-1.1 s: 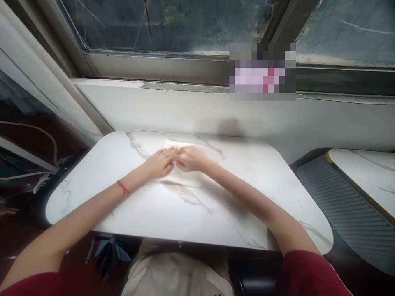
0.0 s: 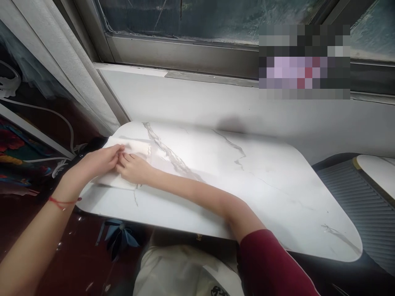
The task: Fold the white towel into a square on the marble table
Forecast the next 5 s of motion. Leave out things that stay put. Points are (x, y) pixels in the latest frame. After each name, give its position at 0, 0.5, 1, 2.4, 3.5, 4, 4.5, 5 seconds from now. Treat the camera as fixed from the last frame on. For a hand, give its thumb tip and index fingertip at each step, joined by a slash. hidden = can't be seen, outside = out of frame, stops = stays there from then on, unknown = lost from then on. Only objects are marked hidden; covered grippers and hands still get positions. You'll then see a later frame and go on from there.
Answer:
folded white towel: (126, 162) (142, 136) (154, 132) (182, 156) (200, 134) (198, 135) (209, 156) (230, 198)
left hand: (116, 155)/(122, 150) (135, 133)/(139, 130) (149, 125)/(153, 124) (174, 154)/(180, 147) (194, 130)/(194, 124) (194, 131)/(195, 124) (200, 155)/(200, 148) (229, 208)/(222, 189)
right hand: (119, 167)/(119, 164) (137, 143)/(136, 140) (149, 136)/(148, 132) (181, 162)/(176, 157) (201, 138)/(193, 136) (200, 139)/(193, 134) (215, 162)/(203, 160) (237, 208)/(220, 198)

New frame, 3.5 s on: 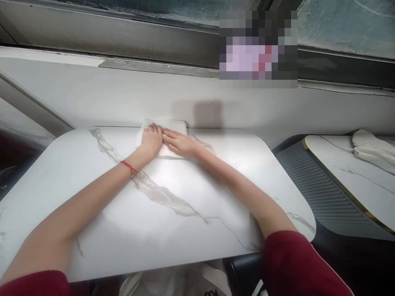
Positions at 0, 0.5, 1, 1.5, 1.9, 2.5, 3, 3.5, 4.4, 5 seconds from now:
folded white towel: (165, 138) (164, 139) (175, 165) (201, 213) (206, 181) (205, 147) (205, 139) (206, 143) (284, 216) (249, 149)
left hand: (158, 135)/(158, 127) (157, 136)/(158, 127) (165, 166)/(165, 156) (201, 225)/(193, 202) (204, 191)/(200, 166) (207, 154)/(201, 137) (209, 144)/(201, 129) (209, 149)/(202, 133) (287, 232)/(278, 196) (251, 159)/(242, 139)
right hand: (166, 144)/(158, 141) (166, 144)/(158, 139) (182, 172)/(169, 171) (209, 225)/(190, 217) (207, 191)/(190, 182) (210, 153)/(196, 149) (210, 142)/(198, 141) (212, 146)/(198, 144) (293, 230)/(274, 214) (250, 156)/(238, 146)

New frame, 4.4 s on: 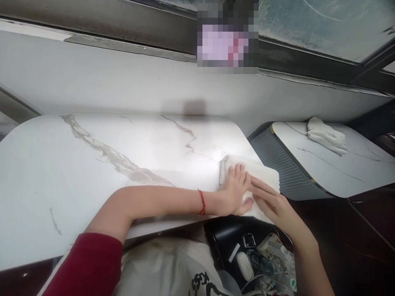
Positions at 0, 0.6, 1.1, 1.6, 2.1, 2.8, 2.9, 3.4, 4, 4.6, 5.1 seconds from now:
folded white towel: (249, 186) (225, 134) (216, 126) (215, 128) (217, 154) (213, 163) (209, 157) (196, 129) (195, 127) (199, 158) (191, 174)
left hand: (252, 199)/(246, 171) (226, 143)/(219, 126) (218, 130)/(210, 118) (217, 133)/(209, 120) (215, 161)/(209, 150) (210, 169)/(203, 151) (206, 162)/(200, 145) (198, 131)/(190, 122) (196, 126)/(190, 120) (197, 160)/(191, 144) (188, 178)/(182, 159)
right hand: (255, 195)/(241, 184) (226, 141)/(216, 132) (216, 130)/(208, 124) (218, 135)/(208, 125) (219, 164)/(209, 151) (214, 172)/(202, 163) (211, 165)/(199, 156) (200, 133)/(189, 129) (198, 129)/(188, 124) (201, 162)/(192, 156) (194, 182)/(184, 173)

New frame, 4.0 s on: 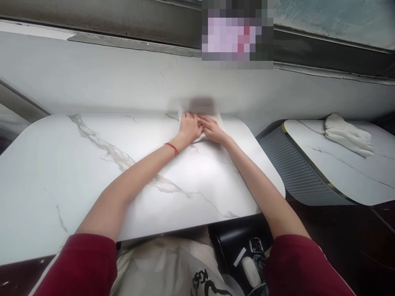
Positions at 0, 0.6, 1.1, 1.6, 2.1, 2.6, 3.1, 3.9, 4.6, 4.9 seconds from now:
folded white towel: (200, 125) (204, 158) (195, 174) (173, 132) (169, 125) (170, 128) (157, 188) (119, 150) (112, 129) (113, 129)
left hand: (201, 124)/(194, 118) (201, 160)/(196, 143) (192, 179)/(186, 159) (169, 137)/(163, 125) (166, 127)/(161, 116) (164, 131)/(160, 121) (138, 178)/(141, 170) (113, 143)/(108, 138) (102, 135)/(106, 124) (101, 136)/(106, 127)
right hand: (202, 127)/(192, 122) (206, 162)/(197, 156) (197, 183)/(187, 173) (173, 139)/(165, 135) (169, 128)/(158, 123) (168, 131)/(160, 129) (141, 179)/(145, 184) (127, 162)/(119, 155) (116, 136)/(107, 128) (116, 139)/(108, 133)

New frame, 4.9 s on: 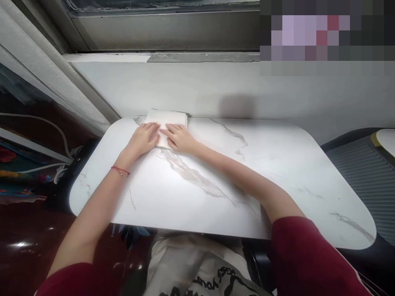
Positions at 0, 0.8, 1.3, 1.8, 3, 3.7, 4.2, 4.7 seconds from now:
folded white towel: (166, 129) (126, 190) (120, 163) (151, 130) (211, 188) (226, 133) (227, 131) (252, 155)
left hand: (158, 135)/(161, 127) (122, 175)/(113, 181) (118, 151)/(117, 150) (149, 121)/(147, 126) (214, 172)/(207, 165) (221, 133)/(217, 124) (224, 131)/(224, 119) (246, 155)/(248, 141)
right hand: (168, 138)/(161, 132) (127, 203)/(119, 204) (121, 174)/(119, 168) (154, 139)/(149, 135) (213, 198)/(212, 191) (226, 136)/(224, 127) (228, 135)/(227, 125) (251, 161)/(250, 155)

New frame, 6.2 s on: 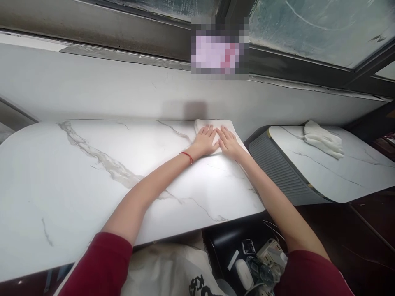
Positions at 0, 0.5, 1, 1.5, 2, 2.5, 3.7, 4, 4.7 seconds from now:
folded white towel: (217, 136) (210, 131) (208, 137) (206, 193) (199, 196) (180, 147) (175, 133) (174, 141) (157, 166)
left hand: (218, 143)/(215, 130) (213, 135)/(209, 124) (210, 144)/(208, 130) (207, 199)/(204, 183) (202, 199)/(200, 178) (181, 151)/(179, 136) (175, 134)/(173, 124) (173, 147)/(172, 133) (156, 174)/(157, 157)

